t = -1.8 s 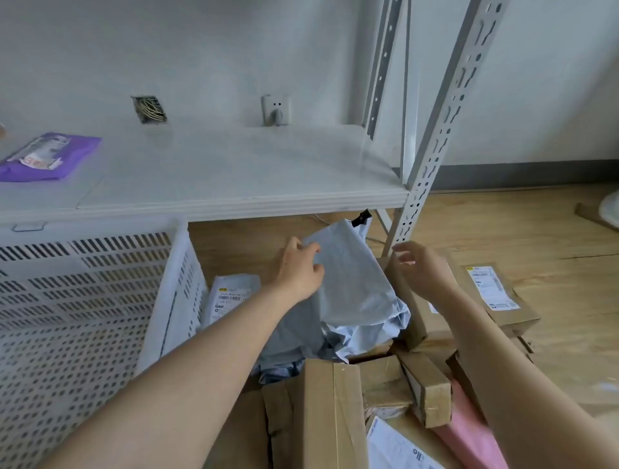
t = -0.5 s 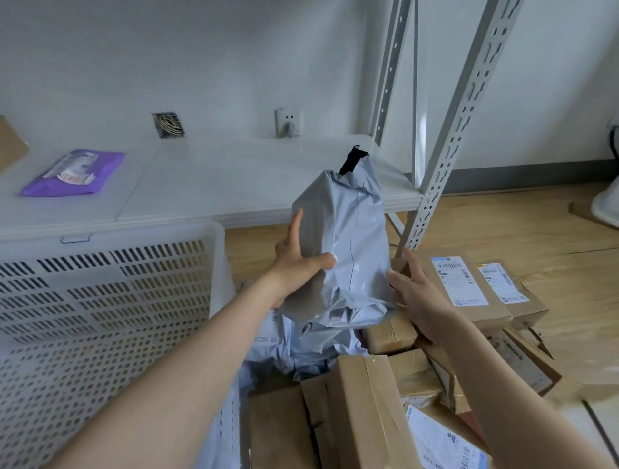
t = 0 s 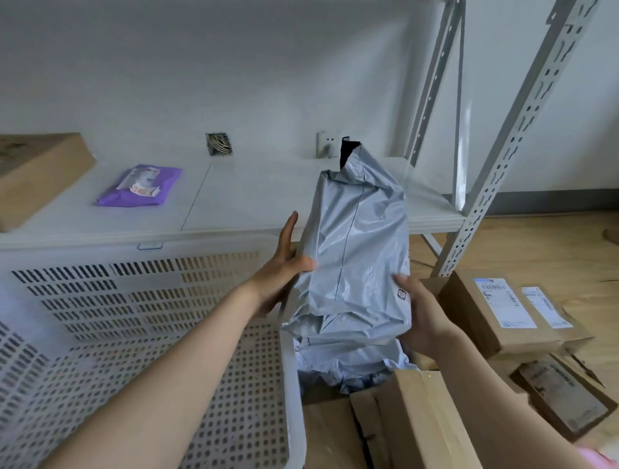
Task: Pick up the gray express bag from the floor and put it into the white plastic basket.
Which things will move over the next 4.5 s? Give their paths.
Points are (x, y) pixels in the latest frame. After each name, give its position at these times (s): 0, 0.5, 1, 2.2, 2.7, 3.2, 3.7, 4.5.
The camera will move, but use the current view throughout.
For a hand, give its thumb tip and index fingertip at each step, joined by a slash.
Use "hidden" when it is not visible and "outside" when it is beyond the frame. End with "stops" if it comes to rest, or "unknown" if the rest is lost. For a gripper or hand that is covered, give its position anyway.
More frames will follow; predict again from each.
gray express bag with yellow-marked label: (350, 251) (278, 238) (199, 288) (238, 346) (236, 347) (242, 354) stops
left hand: (323, 266)/(303, 209) (287, 243)/(287, 199) (222, 283)/(196, 230) (229, 347)/(235, 324) (226, 337)/(227, 319) (218, 300)/(223, 285) (301, 274)/(300, 260) (350, 312)/(349, 306)
right hand: (390, 276)/(362, 276) (308, 245)/(346, 223) (252, 280)/(251, 241) (259, 346)/(259, 318) (258, 342)/(258, 321) (268, 285)/(270, 271) (392, 293)/(376, 282) (404, 327)/(391, 314)

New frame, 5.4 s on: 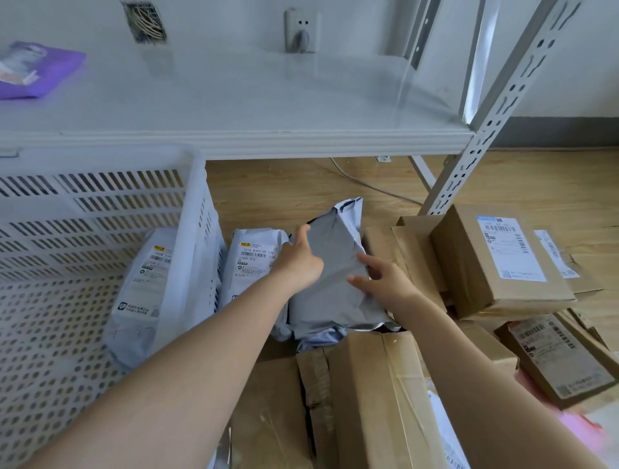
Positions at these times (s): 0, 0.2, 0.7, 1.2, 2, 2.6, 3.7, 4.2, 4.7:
large gray express bag: (334, 276) (335, 265) (357, 195) (253, 110) (55, 74) (62, 62) outside (21, 234) (65, 282)
left hand: (305, 259)/(307, 225) (298, 249)/(300, 212) (297, 196)/(271, 159) (203, 105)/(154, 36) (21, 39)/outside (58, 21)/(69, 59) outside (37, 243)/(17, 188) (71, 271)/(85, 222)
right hand: (344, 276)/(356, 253) (352, 264)/(358, 235) (405, 230)/(412, 158) (334, 116)/(344, 57) (153, 16)/outside (146, 56)/outside (2, 87)/(32, 3) (116, 243)/(103, 184) (127, 261)/(121, 251)

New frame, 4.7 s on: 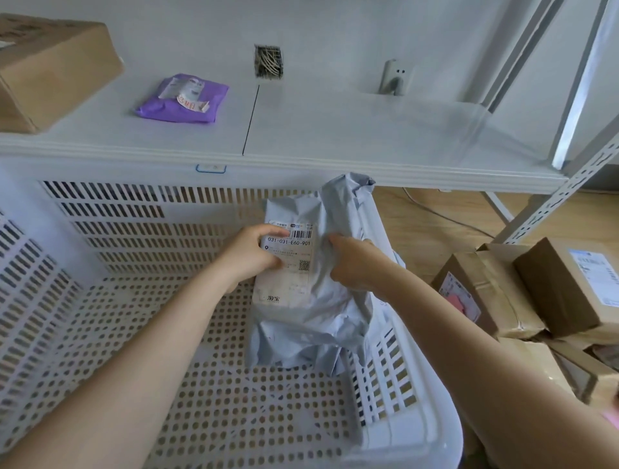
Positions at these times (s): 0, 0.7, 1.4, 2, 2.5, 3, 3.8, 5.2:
small gray express bag with yellow-marked label: (404, 301) (404, 301) (404, 301) (404, 301) (404, 301) (414, 285) (548, 176) (184, 263)
left hand: (285, 268)/(293, 229) (297, 258)/(291, 233) (325, 218)/(327, 200) (424, 236)/(431, 236) (395, 231)/(387, 235) (399, 223)/(384, 202) (492, 167)/(466, 134) (178, 242)/(188, 214)
right hand: (342, 264)/(325, 255) (335, 264)/(332, 261) (438, 234)/(409, 213) (487, 258)/(462, 242) (418, 286)/(402, 273) (425, 282)/(400, 259) (576, 180)/(557, 148) (217, 255)/(218, 228)

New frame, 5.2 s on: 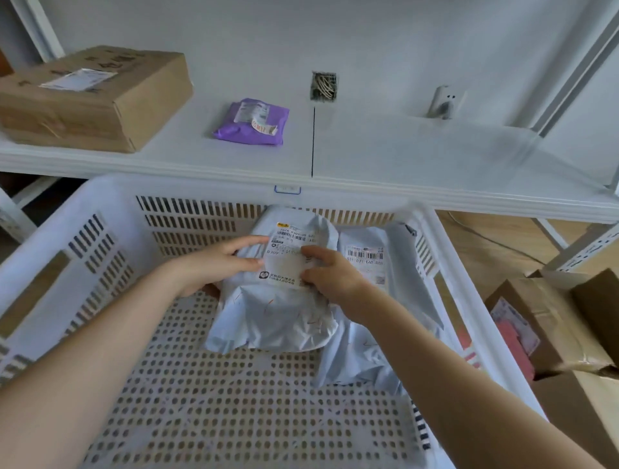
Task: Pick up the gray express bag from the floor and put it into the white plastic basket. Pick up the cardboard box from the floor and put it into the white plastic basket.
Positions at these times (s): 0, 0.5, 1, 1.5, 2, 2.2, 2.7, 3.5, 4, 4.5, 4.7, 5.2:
small gray express bag with yellow-marked label: (280, 280) (287, 317) (289, 316) (299, 332) stops
cardboard box with wrinkled white label: (546, 326) (546, 326) (546, 326) (546, 326) (546, 326) (546, 326) (546, 326) (546, 326) (559, 324) (607, 277) (610, 259) (568, 203)
left hand: (269, 259)/(276, 233) (275, 316)/(275, 283) (278, 314)/(273, 282) (257, 260)/(254, 266) (383, 234)/(377, 242) (447, 233)/(440, 238) (548, 280)/(555, 283) (517, 306)/(510, 287) (503, 315)/(496, 293) (541, 279)/(520, 247) (557, 245)/(531, 218) (548, 193)/(530, 144)
right hand: (303, 273)/(299, 247) (304, 307)/(309, 290) (301, 323)/(310, 303) (333, 270)/(328, 269) (497, 252)/(505, 248) (598, 269)/(612, 267) outside (565, 337)/(565, 310) (551, 347)/(565, 307) outside outside outside

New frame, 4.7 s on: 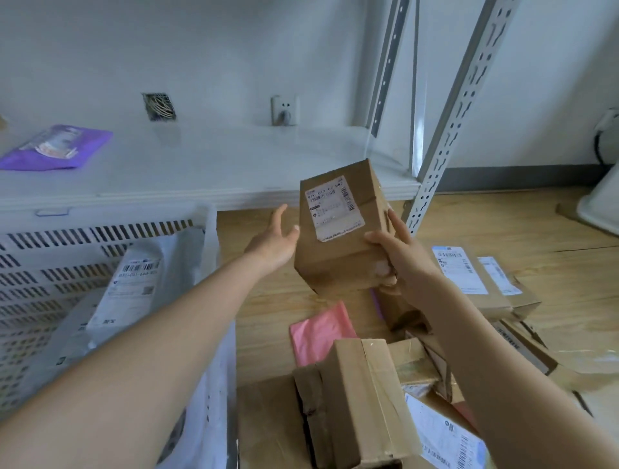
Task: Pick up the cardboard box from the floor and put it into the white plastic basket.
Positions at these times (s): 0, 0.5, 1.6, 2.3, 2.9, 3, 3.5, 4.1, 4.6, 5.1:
cardboard box with wrinkled white label: (343, 229) (244, 183) (16, 291) (70, 317) stops
cardboard box with blue-and-white label: (462, 278) (462, 278) (462, 278) (462, 278) (462, 278) (462, 278) (462, 278) (462, 278) (462, 278) (439, 288)
left hand: (296, 224)/(284, 204) (212, 176)/(198, 134) outside (46, 315)/(59, 278) (39, 290)/(55, 272) (48, 282)/(59, 274) (142, 237)/(142, 239) (321, 237)/(317, 234) (397, 258)/(391, 247) (442, 281)/(437, 257)
right hand: (363, 236)/(381, 207) (283, 190)/(296, 152) (48, 272)/(64, 250) (89, 313)/(104, 290) (102, 294)/(111, 275) (110, 287)/(125, 281) (227, 248)/(238, 262) (414, 251)/(407, 247) (476, 273)/(458, 256) (480, 287)/(473, 266)

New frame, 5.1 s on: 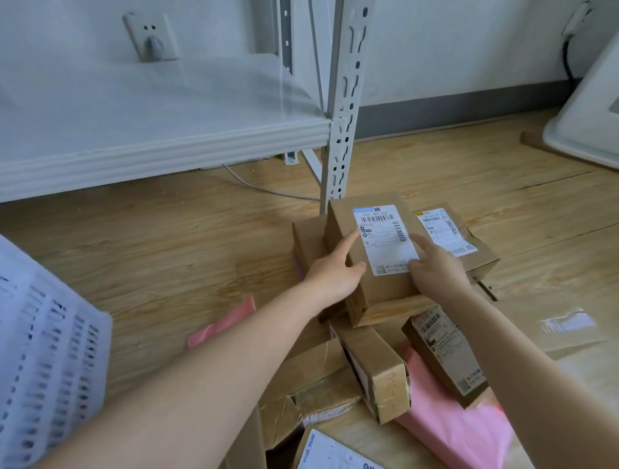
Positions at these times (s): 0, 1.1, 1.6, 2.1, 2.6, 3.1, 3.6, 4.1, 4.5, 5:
cardboard box with blue-and-white label: (380, 256) (220, 228) outside outside outside outside outside outside outside outside
left hand: (361, 259)/(357, 224) (111, 194)/(129, 167) outside unknown
right hand: (415, 260)/(407, 230) (223, 201)/(203, 173) outside outside outside outside outside outside outside outside

